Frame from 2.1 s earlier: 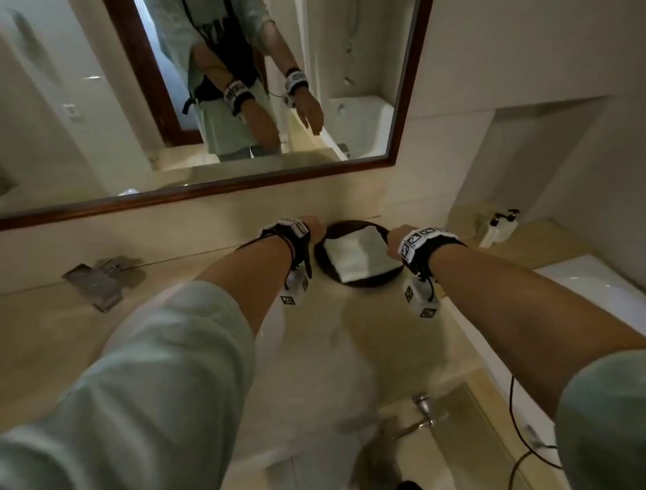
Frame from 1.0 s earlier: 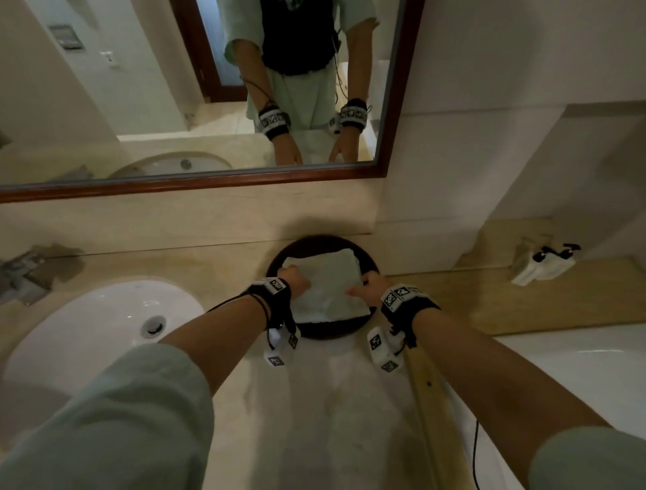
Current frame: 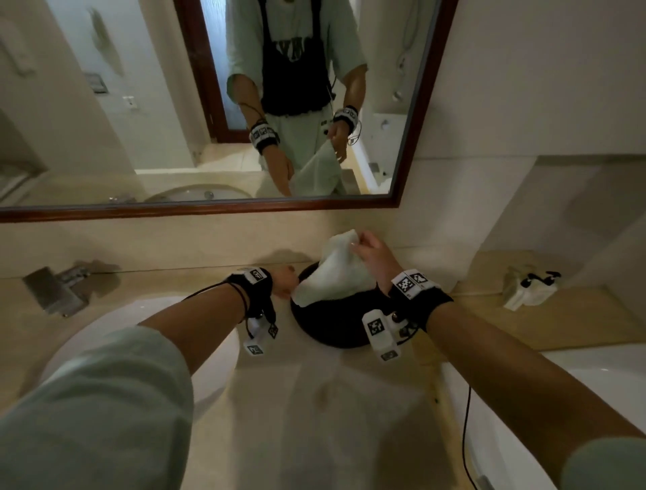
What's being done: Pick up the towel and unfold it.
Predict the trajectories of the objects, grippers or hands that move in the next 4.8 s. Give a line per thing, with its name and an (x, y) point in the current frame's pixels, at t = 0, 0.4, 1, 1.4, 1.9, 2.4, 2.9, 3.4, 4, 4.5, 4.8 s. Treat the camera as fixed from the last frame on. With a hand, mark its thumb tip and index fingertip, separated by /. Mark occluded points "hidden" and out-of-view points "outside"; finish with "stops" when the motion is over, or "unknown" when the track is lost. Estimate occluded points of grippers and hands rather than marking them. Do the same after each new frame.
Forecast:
pale green towel: (336, 273) (343, 273) (373, 273) (397, 306) (362, 318) (353, 335) (344, 329) (369, 309) (376, 364) (383, 375) (382, 374)
left hand: (295, 287)/(300, 284) (305, 263)/(310, 274) (351, 249)/(339, 216) (382, 256)/(395, 251) (382, 240)/(356, 231) (377, 265)/(370, 241) (347, 281)/(350, 252) (382, 228)/(387, 202) (379, 282)/(379, 271) (385, 310)/(388, 304) (383, 317)/(382, 312)
right hand: (349, 242)/(346, 239) (364, 185)/(364, 189) (428, 159)/(426, 162) (421, 206)/(432, 198) (425, 257)/(414, 258) (385, 287)/(388, 280) (379, 298)/(390, 279) (426, 252)/(449, 249) (437, 320)/(460, 315) (444, 343)/(468, 337) (443, 343)/(461, 352)

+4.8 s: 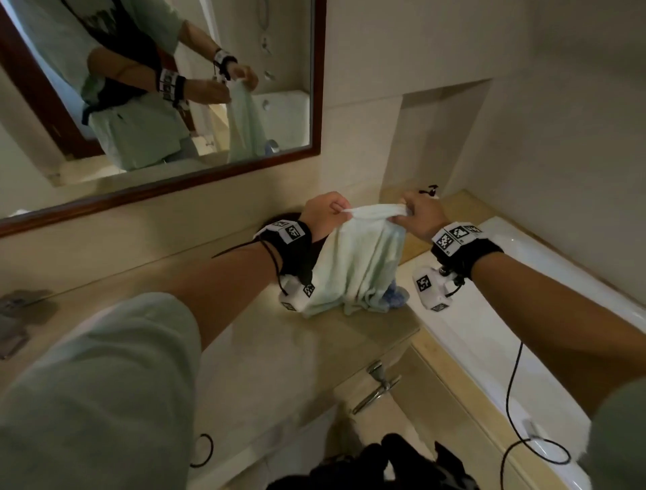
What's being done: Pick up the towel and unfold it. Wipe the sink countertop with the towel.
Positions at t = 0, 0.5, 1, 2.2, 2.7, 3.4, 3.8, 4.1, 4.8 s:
pale green towel: (358, 261) (351, 293) (345, 308) (345, 292) stops
left hand: (349, 213)/(347, 211) (329, 287)/(332, 282) (288, 314)/(271, 285) (307, 323)/(254, 310) stops
right hand: (392, 216)/(405, 212) (377, 301)/(380, 285) (353, 310)/(355, 272) (351, 303)/(335, 274) (356, 299)/(339, 271) (363, 298)/(341, 277) (352, 300)/(341, 275) (351, 317)/(345, 282) (349, 286)/(380, 263)

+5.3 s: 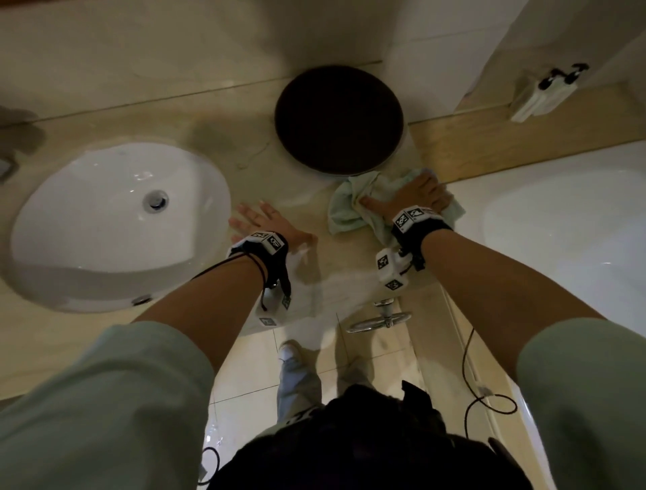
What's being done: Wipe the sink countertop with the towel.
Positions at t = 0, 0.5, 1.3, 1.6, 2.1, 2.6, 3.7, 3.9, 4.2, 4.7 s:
pale green towel: (386, 203) (384, 242) (379, 206) (382, 212) (385, 251) (377, 210) (386, 279) (384, 277) (381, 263) (377, 201)
left hand: (317, 237)/(259, 204) (321, 238)/(259, 204) (317, 238)/(260, 204) (316, 238)/(259, 204) (316, 237)/(260, 203) (317, 240)/(265, 204) (299, 293)/(258, 245) (295, 291)/(257, 246) (301, 291)/(260, 247) (302, 290)/(257, 245)
right hand: (358, 196)/(432, 174) (363, 247)/(402, 204) (361, 204)/(394, 157) (367, 215)/(390, 173) (370, 250)/(388, 210) (370, 207)/(387, 171) (375, 279)/(402, 250) (371, 276)/(404, 248) (370, 259)/(405, 232) (367, 199)/(396, 167)

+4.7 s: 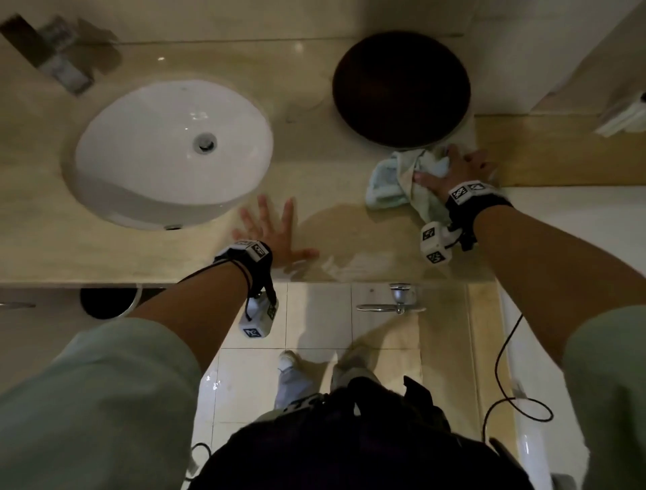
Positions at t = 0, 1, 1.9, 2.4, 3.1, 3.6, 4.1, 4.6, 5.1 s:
pale green towel: (419, 182) (410, 259) (424, 188) (426, 191) (362, 241) (319, 251) (328, 194) (301, 216) (283, 241)
left hand: (321, 252)/(288, 199) (321, 255)/(289, 202) (321, 254)/(289, 200) (321, 254)/(289, 200) (303, 259)/(272, 202) (250, 276)/(247, 220) (255, 273)/(250, 219) (254, 271)/(240, 214) (253, 272)/(230, 212)
right hand: (409, 177)/(449, 151) (399, 259)/(434, 232) (419, 185)/(448, 155) (411, 187)/(444, 156) (346, 239)/(386, 214) (298, 253)/(329, 220) (315, 196)/(343, 171) (287, 219)/(317, 196) (264, 244)/(286, 222)

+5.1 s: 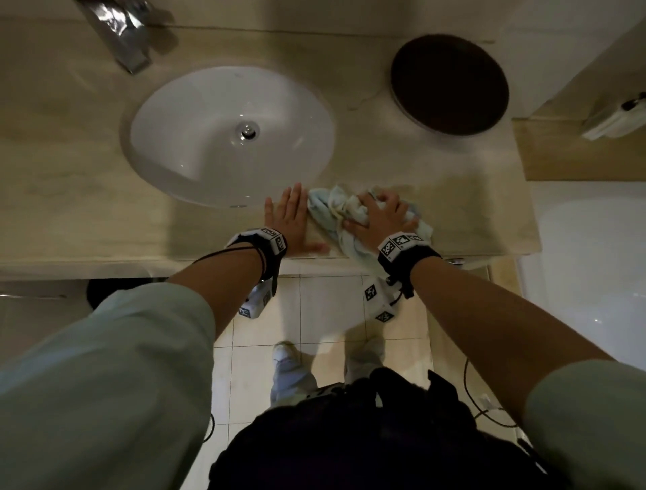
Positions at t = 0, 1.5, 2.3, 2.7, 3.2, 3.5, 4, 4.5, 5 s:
pale green towel: (357, 218) (368, 233) (379, 169) (395, 183) (476, 192) (473, 193) (409, 197) (363, 215) (463, 222)
left hand: (330, 247)/(303, 191) (329, 248)/(305, 193) (330, 247)/(306, 191) (327, 247)/(302, 188) (370, 232)/(342, 186) (367, 235)/(343, 191) (347, 235)/(331, 188) (326, 250)/(302, 192) (365, 244)/(353, 182)
right hand: (342, 220)/(358, 201) (360, 233)/(382, 212) (376, 164)/(393, 143) (393, 183)/(400, 158) (477, 195)/(487, 169) (459, 206)/(481, 171) (386, 209)/(406, 180) (345, 233)/(351, 197) (456, 236)/(473, 201)

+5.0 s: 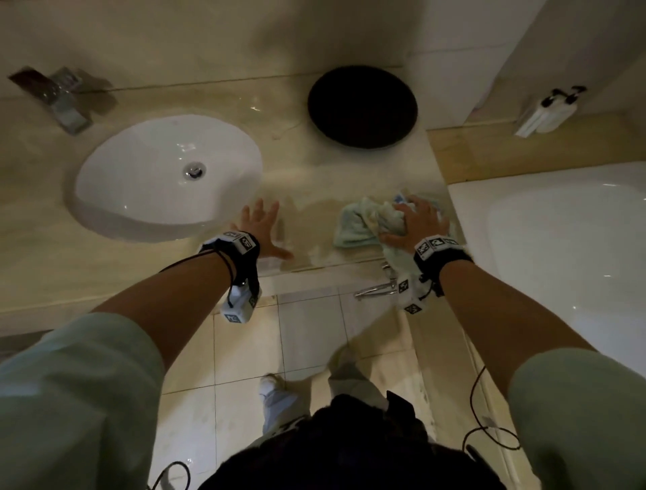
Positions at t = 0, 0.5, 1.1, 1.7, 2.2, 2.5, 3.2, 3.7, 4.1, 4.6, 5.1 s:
pale green towel: (386, 225) (392, 223) (304, 227) (369, 203) (377, 179) (379, 176) (310, 194) (277, 167) (259, 124) (249, 106) (259, 141)
left hand: (292, 258)/(276, 202) (278, 262)/(271, 214) (262, 259)/(243, 214) (286, 239)/(259, 199) (295, 224)/(266, 188) (294, 226)/(267, 187) (221, 202)/(206, 171) (166, 195)/(141, 172) (134, 183)/(89, 178) (112, 205)/(55, 200) (100, 195)/(44, 187)
right hand: (379, 238)/(392, 205) (380, 232)/(401, 205) (296, 241)/(311, 212) (369, 211)/(386, 187) (378, 182)/(393, 164) (379, 180)/(398, 161) (300, 195)/(323, 174) (268, 165)/(290, 151) (249, 121)/(276, 115) (247, 98)/(273, 91) (245, 141)/(271, 132)

